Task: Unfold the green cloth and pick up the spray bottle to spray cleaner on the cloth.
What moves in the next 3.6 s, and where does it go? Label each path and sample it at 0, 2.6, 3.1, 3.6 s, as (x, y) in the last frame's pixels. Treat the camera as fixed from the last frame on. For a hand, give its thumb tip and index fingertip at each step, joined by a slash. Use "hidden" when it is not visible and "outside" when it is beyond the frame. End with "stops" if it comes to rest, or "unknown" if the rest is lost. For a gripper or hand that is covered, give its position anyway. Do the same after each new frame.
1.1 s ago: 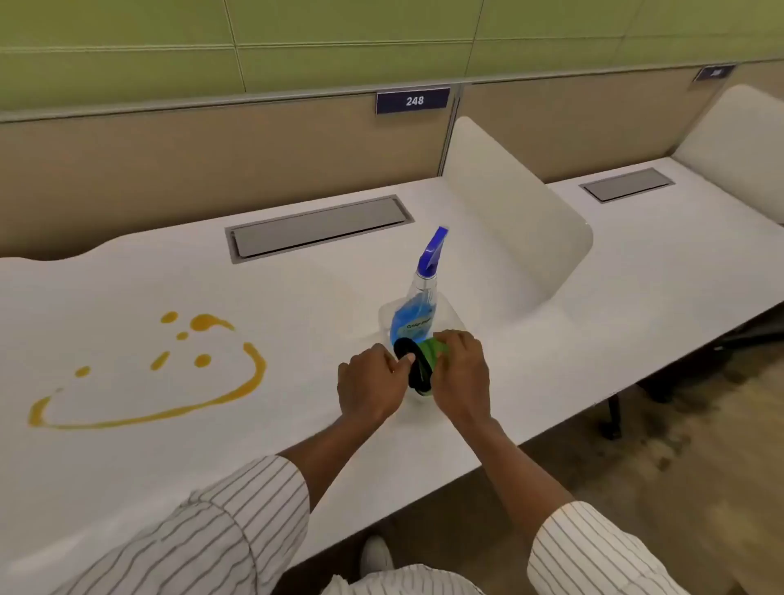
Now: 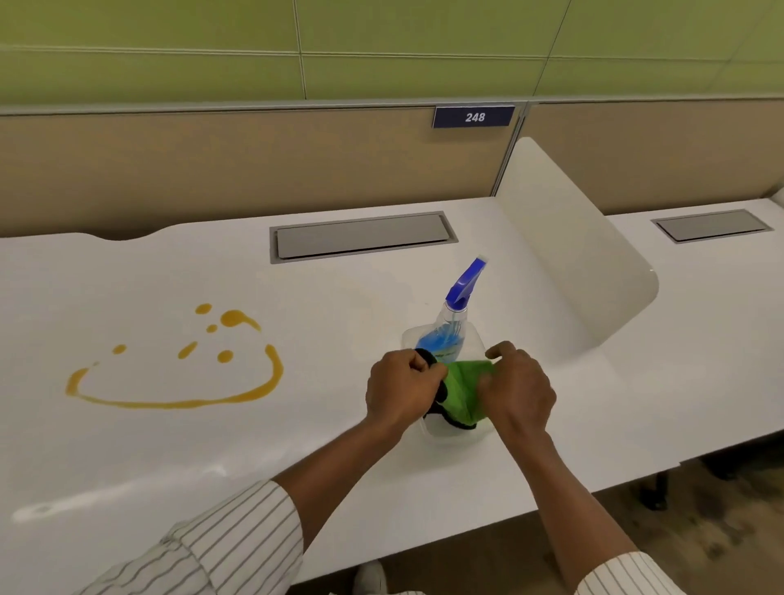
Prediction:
green cloth with black trim: (458, 390) hidden hidden (133, 404)
blue spray bottle: (451, 321) (451, 321) (445, 324) (372, 334)
right hand: (496, 377)/(492, 354) (423, 335)/(472, 325) (430, 283)/(456, 273) (309, 286)/(331, 291)

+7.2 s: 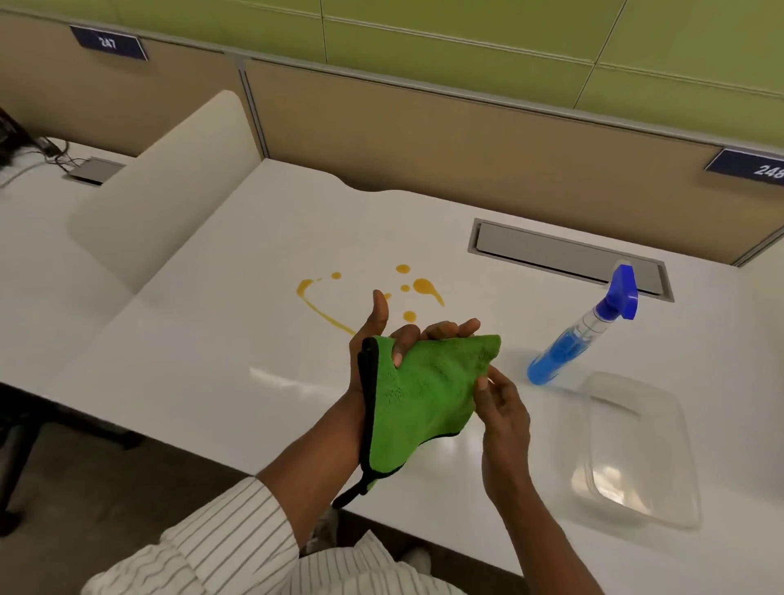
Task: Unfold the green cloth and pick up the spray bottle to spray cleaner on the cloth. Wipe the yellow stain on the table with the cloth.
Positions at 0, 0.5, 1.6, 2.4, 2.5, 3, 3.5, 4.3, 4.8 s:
green cloth with black trim: (423, 393) (418, 436) (427, 394) (409, 389) (408, 403) (432, 359) (461, 346) (447, 321) (454, 316)
left hand: (402, 292)/(414, 363) (373, 323)/(390, 387) (270, 364)/(254, 347) (265, 358)/(236, 342) (265, 358)/(236, 342) stops
right hand: (478, 375)/(480, 366) (452, 433)/(434, 415) (400, 434)/(406, 390) (369, 409)/(380, 375) (369, 434)/(378, 394) (396, 378)/(406, 345) (424, 357)/(435, 332) (414, 339)/(419, 314) (421, 330)/(427, 308)

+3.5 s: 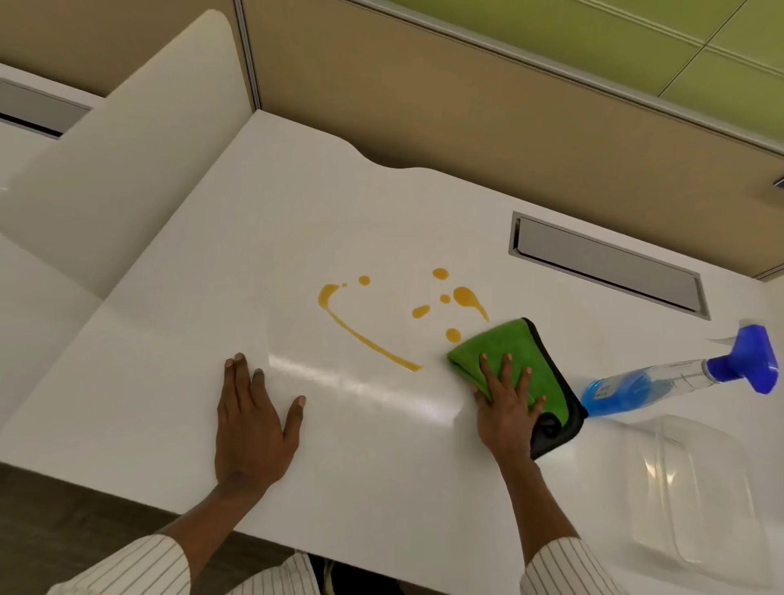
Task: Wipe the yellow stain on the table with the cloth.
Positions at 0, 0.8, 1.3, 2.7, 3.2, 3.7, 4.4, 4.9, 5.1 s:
green cloth with black trim: (519, 378) (503, 347) (509, 340) (492, 314) (494, 340) (504, 372) (496, 401) (498, 314) (454, 300)
right hand: (476, 387)/(487, 356) (464, 365)/(467, 335) (471, 354)/(475, 326) (454, 330)/(457, 303) (463, 366)/(462, 331) (460, 383)/(472, 348) (453, 423)/(461, 382) (455, 315)/(464, 295) (425, 330)/(418, 301)

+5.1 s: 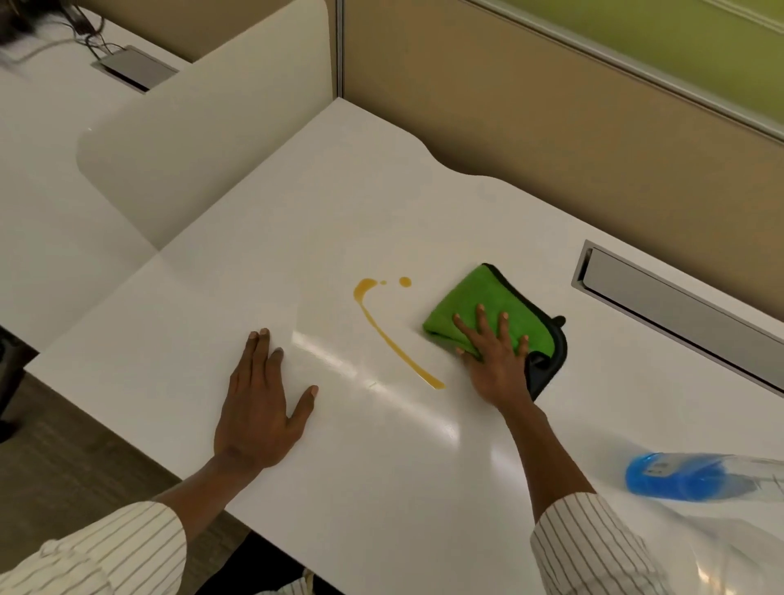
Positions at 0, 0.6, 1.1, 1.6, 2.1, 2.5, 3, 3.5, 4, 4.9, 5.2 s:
green cloth with black trim: (497, 323) (497, 308) (517, 398) (497, 352) (500, 369) (461, 408) (432, 360) (447, 309) (457, 333) (414, 291) (411, 333)
right hand: (458, 348)/(457, 315) (458, 327)/(457, 299) (466, 408)/(480, 370) (450, 374)/(458, 335) (450, 389)/(458, 348) (429, 453)/(419, 401) (401, 406)/(391, 361) (408, 336)/(408, 301) (427, 363)/(419, 327) (380, 323)/(376, 289) (389, 374)/(376, 335)

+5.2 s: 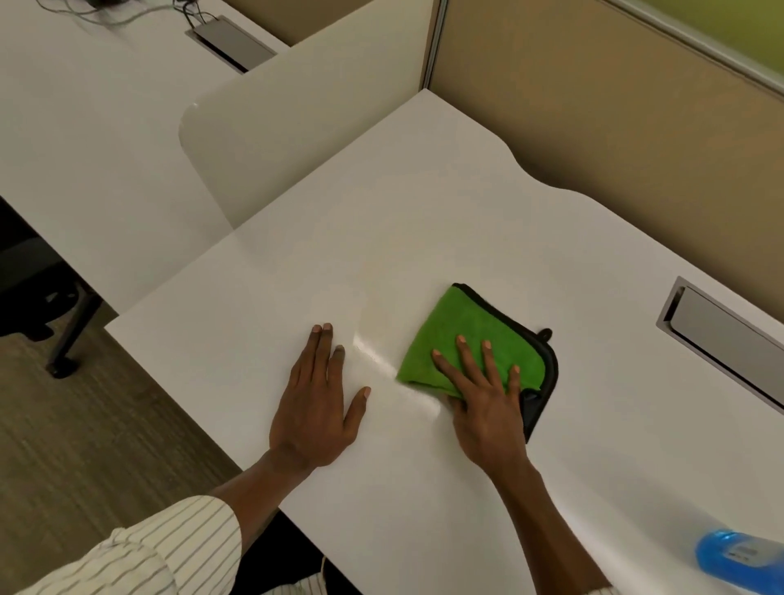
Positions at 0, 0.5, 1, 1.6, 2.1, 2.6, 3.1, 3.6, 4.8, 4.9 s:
green cloth with black trim: (479, 353) (453, 326) (465, 301) (491, 319) (445, 337) (505, 384) (528, 361) (503, 356) (604, 508) (630, 478)
left hand: (361, 384)/(333, 344) (362, 384)/(333, 345) (363, 384)/(334, 344) (362, 385)/(334, 345) (362, 386)/(334, 346) (362, 384)/(334, 344) (364, 384)/(334, 344) (363, 386)/(333, 347) (444, 468)/(421, 414) (446, 469)/(422, 414)
right hand: (448, 391)/(441, 349) (416, 365)/(411, 326) (423, 332)/(423, 295) (448, 342)/(449, 306) (412, 377)/(403, 334) (460, 418)/(465, 363) (488, 393)/(489, 340) (478, 400)/(464, 344) (557, 544)/(563, 473) (577, 496)/(584, 437)

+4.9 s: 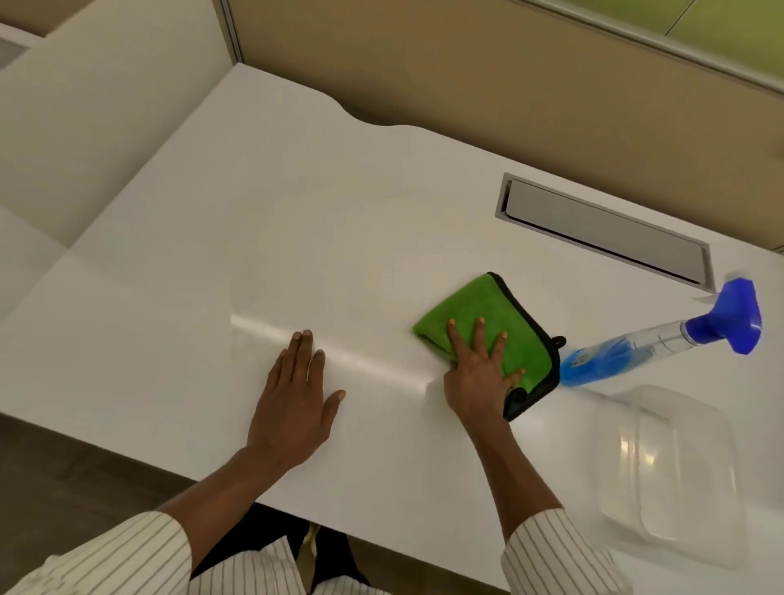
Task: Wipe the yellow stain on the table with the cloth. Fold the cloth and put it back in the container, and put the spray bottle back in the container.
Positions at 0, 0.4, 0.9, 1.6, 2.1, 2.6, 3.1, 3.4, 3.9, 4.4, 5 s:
green cloth with black trim: (492, 339) (430, 374) (393, 317) (339, 307) (341, 315) (287, 363) (348, 387) (370, 392) (424, 419) (468, 440) (505, 428)
left hand: (340, 387)/(314, 354) (340, 387)/(313, 356) (241, 380)/(200, 361) (238, 381)/(203, 364) (214, 395)/(203, 363) (177, 408)/(192, 370) (235, 397)/(229, 379) (293, 352)/(285, 351) (384, 397)/(399, 368) (424, 409)/(433, 388) (425, 365)/(439, 362)
right hand: (461, 370)/(454, 321) (411, 426)/(391, 370) (370, 363)/(350, 316) (326, 358)/(296, 320) (328, 360)/(299, 320) (297, 415)/(248, 396) (366, 436)/(327, 403) (390, 382)/(377, 361) (493, 423)/(485, 381) (543, 454)/(530, 400) (593, 432)/(594, 404)

